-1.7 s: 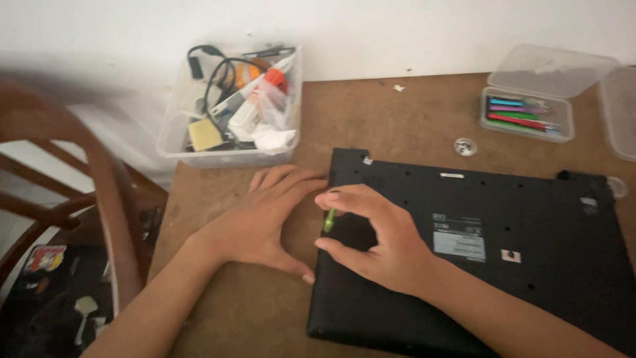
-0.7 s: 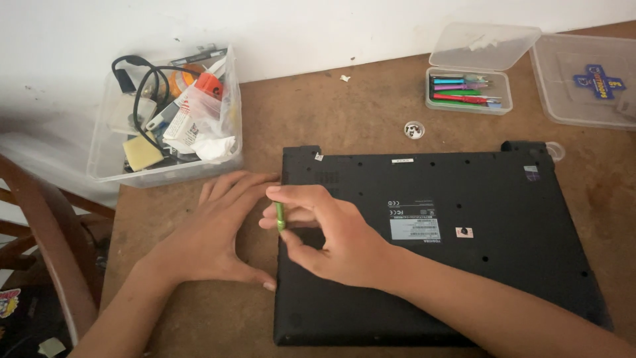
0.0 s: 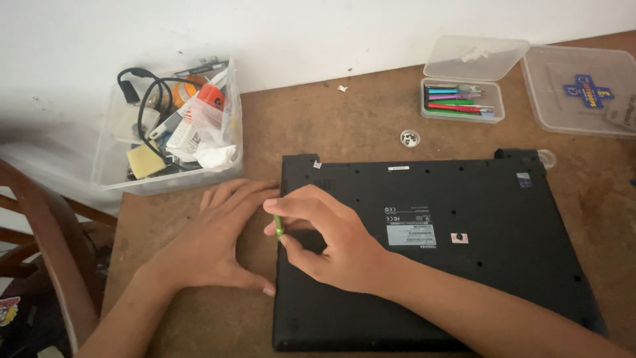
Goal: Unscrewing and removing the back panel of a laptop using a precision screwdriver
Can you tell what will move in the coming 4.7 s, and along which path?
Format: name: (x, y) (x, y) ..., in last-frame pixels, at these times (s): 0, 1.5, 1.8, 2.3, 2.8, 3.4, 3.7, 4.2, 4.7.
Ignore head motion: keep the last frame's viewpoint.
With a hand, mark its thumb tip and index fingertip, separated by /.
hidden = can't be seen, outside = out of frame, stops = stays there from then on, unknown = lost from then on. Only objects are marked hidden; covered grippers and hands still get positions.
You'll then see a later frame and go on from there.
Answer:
green precision screwdriver: (278, 224) (273, 234) (278, 221) (278, 230) (289, 219) (270, 227) (274, 213) (272, 209) (273, 208)
left hand: (275, 297)/(279, 196) (272, 295)/(277, 196) (273, 287)/(278, 195) (238, 221)/(241, 230) (315, 325)/(268, 265) (312, 316)/(272, 228) (303, 307)/(266, 228) (310, 326)/(266, 237) (313, 347)/(265, 237)
right hand: (284, 236)/(270, 208) (276, 245)/(267, 217) (283, 239)/(277, 205) (279, 244)/(278, 213) (287, 237)/(288, 199) (282, 235)/(273, 206) (280, 224)/(276, 194) (278, 225)/(269, 188) (281, 222)/(276, 184)

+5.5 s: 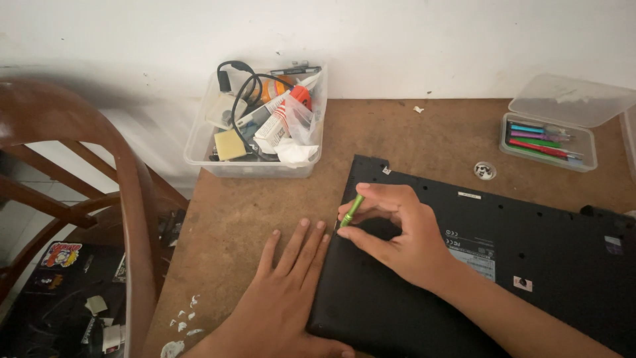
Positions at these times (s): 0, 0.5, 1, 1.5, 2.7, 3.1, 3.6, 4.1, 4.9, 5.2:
right hand: (346, 233)/(362, 187) (338, 242)/(353, 192) (340, 230)/(348, 187) (348, 228)/(355, 188) (351, 227)/(361, 194) (353, 224)/(367, 187) (351, 226)/(365, 191) (352, 224)/(368, 189) stops

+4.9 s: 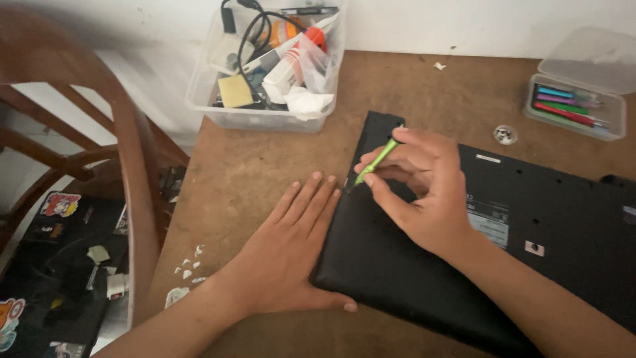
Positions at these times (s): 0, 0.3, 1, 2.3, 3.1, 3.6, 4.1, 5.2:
green precision screwdriver: (377, 161) (375, 162) (424, 143) (581, 94) outside outside stops
small round screw container: (505, 134) (505, 134) (505, 134) (505, 134) (505, 134) (506, 133) (510, 220) (471, 248)
tiny black screw: (348, 192) (346, 192) (380, 179) (525, 123) hidden hidden hidden hidden
left hand: (356, 313)/(339, 193) (355, 312)/(337, 192) (349, 239)/(341, 187) (520, 128)/(512, 122) (505, 117)/(506, 119) (505, 144)/(510, 124) (511, 233)/(528, 208) (472, 248)/(475, 243)
right hand: (367, 179)/(396, 137) (368, 180)/(396, 136) (414, 162)/(463, 111) (555, 111)/(633, 63) unknown

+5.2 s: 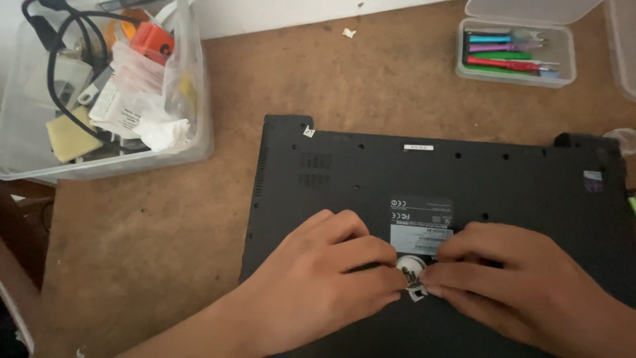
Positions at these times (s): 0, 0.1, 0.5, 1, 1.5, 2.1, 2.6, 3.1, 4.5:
green precision screwdriver: (632, 204) (632, 204) (632, 204) (632, 204) (632, 204) (632, 204) (632, 204) (632, 204) outside
small round screw container: (410, 271) (412, 271) (411, 276) (411, 277) (413, 278) (416, 279) (416, 283) (477, 211) (590, 74)
left hand: (403, 284)/(403, 281) (404, 282)/(401, 281) (403, 279)/(400, 277) (401, 274)/(400, 277) (401, 275)/(400, 280) (405, 275)/(413, 267) (405, 281)/(408, 274) (385, 260)/(386, 240) (303, 187)/(275, 144)
right hand: (444, 294)/(426, 278) (449, 296)/(426, 281) (447, 313)/(418, 286) (442, 308)/(414, 288) (448, 326)/(413, 295) (439, 315)/(422, 293) (436, 320)/(409, 259) (488, 234)/(478, 194) outside

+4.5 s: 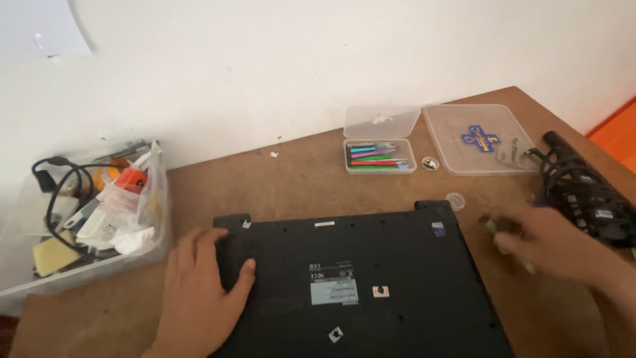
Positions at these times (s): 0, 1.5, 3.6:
black laptop: (348, 293) (353, 301) (369, 287)
left hand: (249, 263)/(227, 234) outside/(258, 331) (186, 277)/(212, 263)
right hand: (499, 238)/(495, 234) (456, 229)/(459, 219) (446, 224)/(465, 219)

